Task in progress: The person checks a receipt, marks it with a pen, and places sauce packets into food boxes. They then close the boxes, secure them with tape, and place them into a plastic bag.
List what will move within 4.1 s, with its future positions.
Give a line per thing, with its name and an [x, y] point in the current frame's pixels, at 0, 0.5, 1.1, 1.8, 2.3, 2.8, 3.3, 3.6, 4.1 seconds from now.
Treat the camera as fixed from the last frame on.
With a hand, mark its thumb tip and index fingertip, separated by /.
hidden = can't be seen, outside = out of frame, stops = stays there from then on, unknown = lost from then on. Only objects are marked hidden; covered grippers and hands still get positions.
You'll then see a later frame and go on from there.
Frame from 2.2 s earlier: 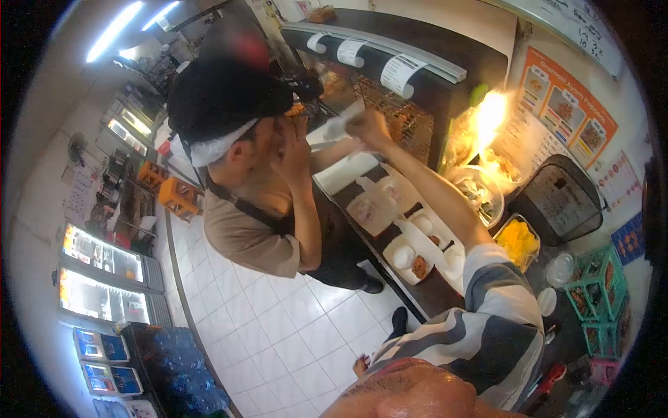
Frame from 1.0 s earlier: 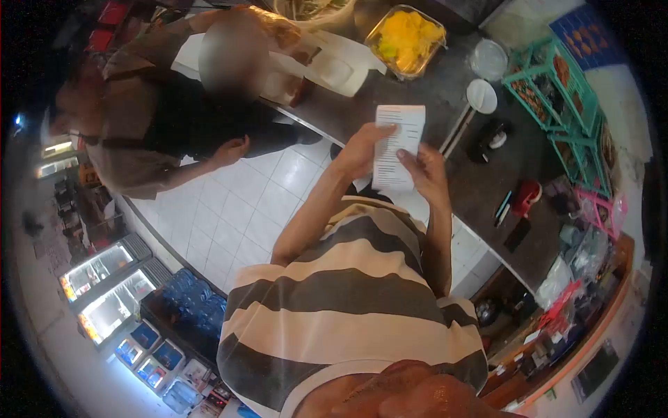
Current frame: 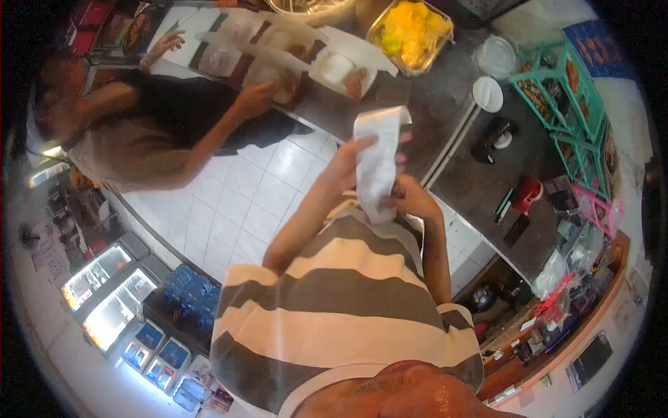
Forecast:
white printed receipt: [378, 163] [293, 100] [342, 75] [400, 114] [402, 113] [398, 105] [437, 183] [465, 193] [456, 207]
paper box of rice and chicken: [342, 73] [347, 79] [409, 125] stops
left hand: [372, 137]/[398, 129] [273, 81]/[293, 67] [326, 44]/[362, 34] [379, 51]/[417, 47] [382, 46]/[423, 41] [386, 57]/[414, 52] [433, 136]/[439, 121] [460, 154]/[466, 138] [451, 172]/[454, 151]
right hand: [385, 195]/[379, 178] [369, 96]/[376, 101] [431, 134]/[436, 137] [408, 167]/[408, 152] [409, 167]/[408, 151] [494, 165]/[498, 154] [564, 142]/[564, 142] [564, 146]/[565, 151] [554, 140]/[558, 146]

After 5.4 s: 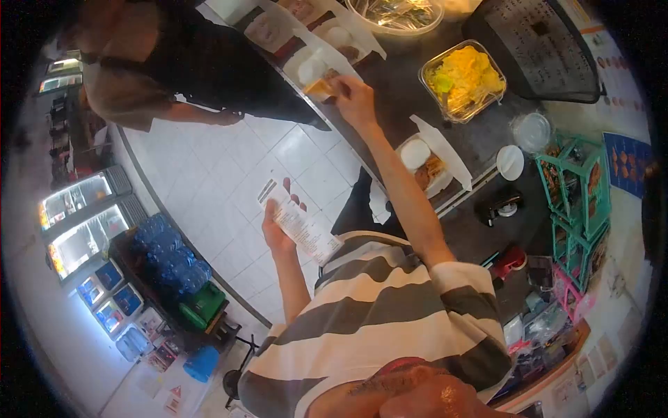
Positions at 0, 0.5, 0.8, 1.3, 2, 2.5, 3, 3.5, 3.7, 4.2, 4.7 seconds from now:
white printed receipt: [300, 224] [297, 215] [323, 195] [422, 193] [474, 255] [453, 233] [456, 228] stops
paper box of rice and chicken: [312, 71] [330, 84] [364, 116] [356, 126] stops
teal pen: [487, 261] [487, 261] [487, 261] [487, 261] [496, 254] [460, 252] [473, 258] [458, 254] [455, 254] [460, 246] [480, 253]
orange sauce packet: [319, 89] [359, 114] [376, 126] stops
left hand: [271, 202]/[280, 184] [273, 191]/[288, 175] [305, 163]/[321, 151] [430, 163]/[449, 159] [489, 236]/[499, 233] [458, 220]/[454, 202] [445, 243]/[452, 220] stops
right hand: [335, 86]/[335, 83] [344, 114]/[344, 108] [377, 153]/[377, 145] [447, 205]/[450, 202] [491, 254]/[496, 253] [452, 254]/[452, 256] [469, 253]/[468, 250] [453, 245]/[457, 241] [450, 245]/[454, 241] [455, 237]/[459, 233] [477, 246]/[475, 245]

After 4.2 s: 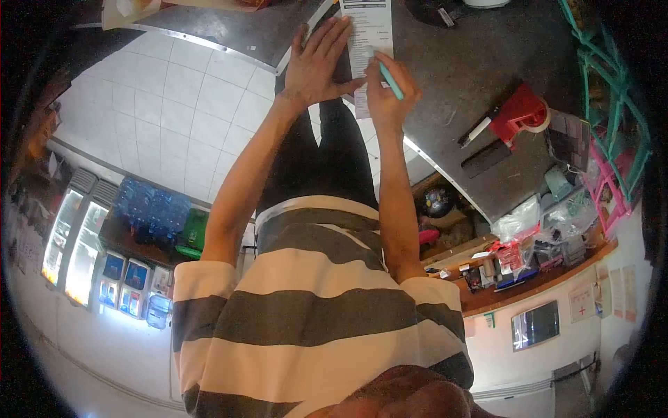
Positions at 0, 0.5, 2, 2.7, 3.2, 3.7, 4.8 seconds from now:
teal pen: [389, 79] [445, 90] [400, 100] [431, 21] hidden hidden hidden
right hand: [372, 62]/[379, 53] [431, 75]/[429, 73] [383, 87]/[390, 75] outside unknown

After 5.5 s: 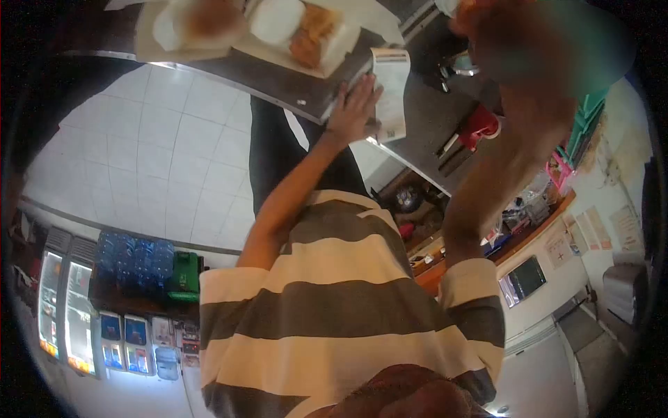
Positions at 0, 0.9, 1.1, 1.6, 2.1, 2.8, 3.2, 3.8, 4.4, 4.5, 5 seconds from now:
teal pen: hidden [407, 134] [404, 128] [566, 193] [591, 174] [620, 211] outside [490, 94] [412, 108] [415, 107] [422, 88]

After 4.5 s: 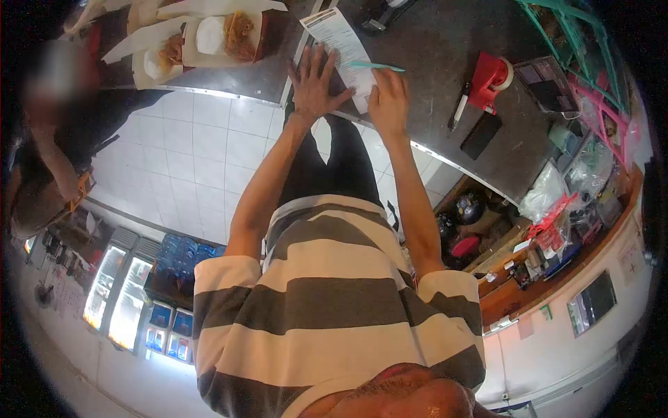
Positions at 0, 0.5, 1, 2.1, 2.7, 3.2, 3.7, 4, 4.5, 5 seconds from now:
paper box of rice and chicken: [225, 37] [224, 36] [244, 47] [259, 76] [255, 76] [254, 78] [260, 78] [262, 75] [265, 70] [271, 61]
teal pen: [377, 66] [376, 42] stops
left hand: [354, 93]/[336, 52] [235, 111]/[214, 99] [198, 75]/[203, 68] [220, 82]/[211, 77] [215, 86]/[223, 79] [234, 77]/[225, 57] [231, 105]/[236, 58] [242, 104]/[244, 80] [253, 96]/[265, 89] [262, 88]/[271, 79]
right hand: [374, 90]/[371, 73] [260, 42]/[277, 28] [277, 64]/[282, 61] [295, 83]/[310, 70] [291, 75]/[297, 74] [280, 75]/[286, 49] [284, 101]/[266, 67] [281, 106]/[271, 84] [388, 17]/[396, 24] [365, 40]/[364, 50]

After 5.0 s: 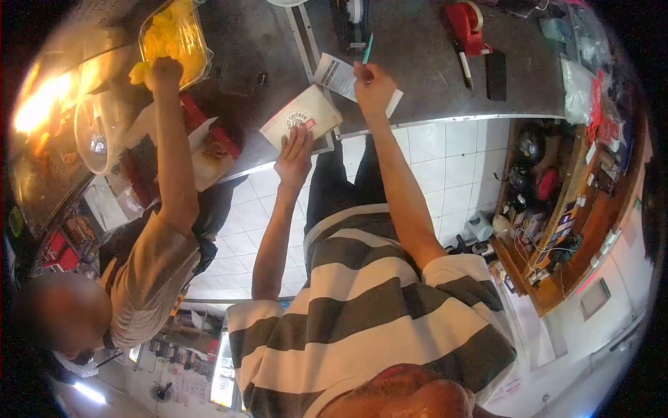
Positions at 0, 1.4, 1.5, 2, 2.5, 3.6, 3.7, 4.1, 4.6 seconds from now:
paper box of rice and chicken: [301, 119] [303, 108] [305, 109] [422, 96] [409, 89] stops
paper box of rice and chicken: [213, 154] [213, 154] [213, 154] [213, 154] [209, 157] [274, 135] stops
left hand: [307, 144]/[311, 133] [302, 142]/[278, 107] [303, 143]/[273, 105] [408, 125]/[399, 79] [209, 180]/[194, 186] [232, 157]/[215, 154] [231, 156]/[222, 152] [230, 158]/[227, 155] [250, 156]/[246, 156]
right hand: [358, 63]/[363, 70] [324, 135]/[334, 131] [337, 144]/[344, 141] [401, 166]/[401, 165] [230, 160]/[229, 136] [306, 130]/[301, 124] [305, 132]/[300, 127] [317, 99]/[307, 85] [318, 129]/[315, 115]

